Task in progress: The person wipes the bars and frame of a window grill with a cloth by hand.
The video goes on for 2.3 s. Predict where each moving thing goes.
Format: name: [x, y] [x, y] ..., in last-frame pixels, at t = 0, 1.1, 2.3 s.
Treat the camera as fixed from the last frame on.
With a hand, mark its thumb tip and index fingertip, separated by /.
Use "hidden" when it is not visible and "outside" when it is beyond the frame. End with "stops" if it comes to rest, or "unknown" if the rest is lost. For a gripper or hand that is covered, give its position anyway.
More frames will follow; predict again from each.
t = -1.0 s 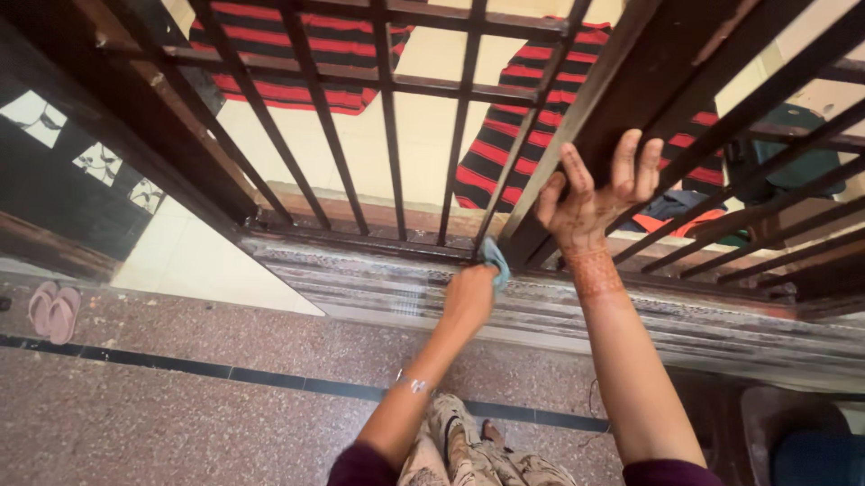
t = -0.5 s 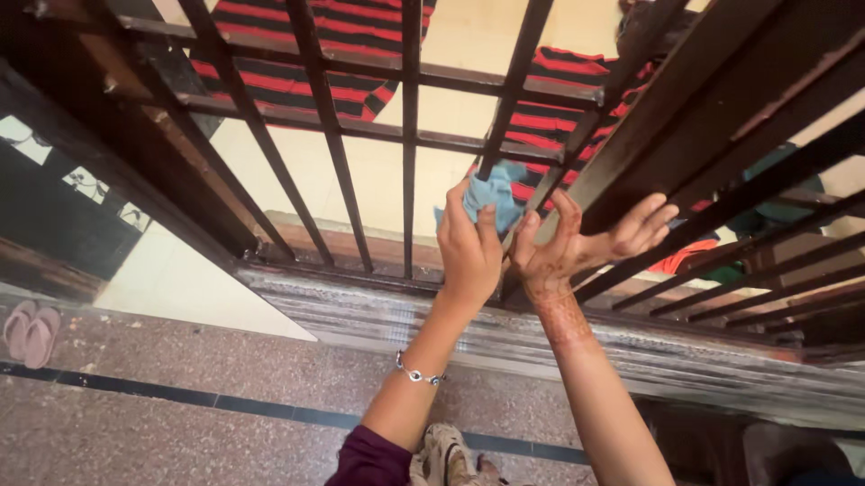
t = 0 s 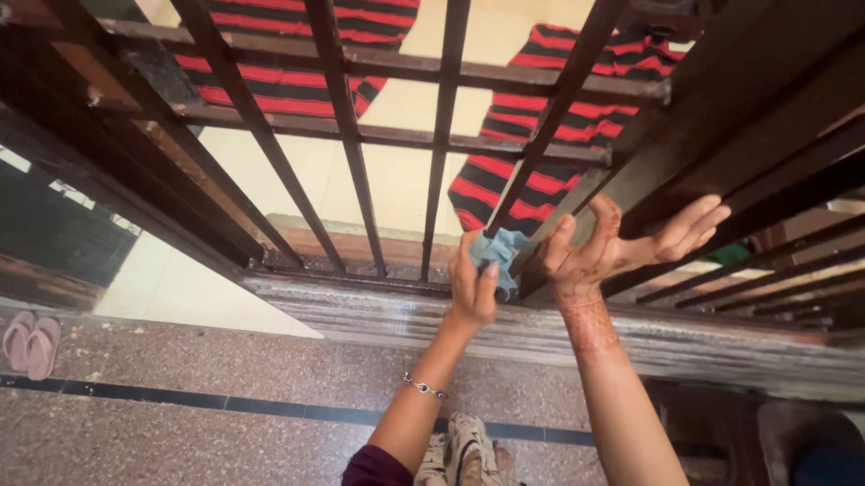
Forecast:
light blue cloth: [499, 255] [482, 278] [430, 233]
left hand: [494, 263]/[490, 232] [473, 283]/[468, 263] [443, 236]/[437, 234]

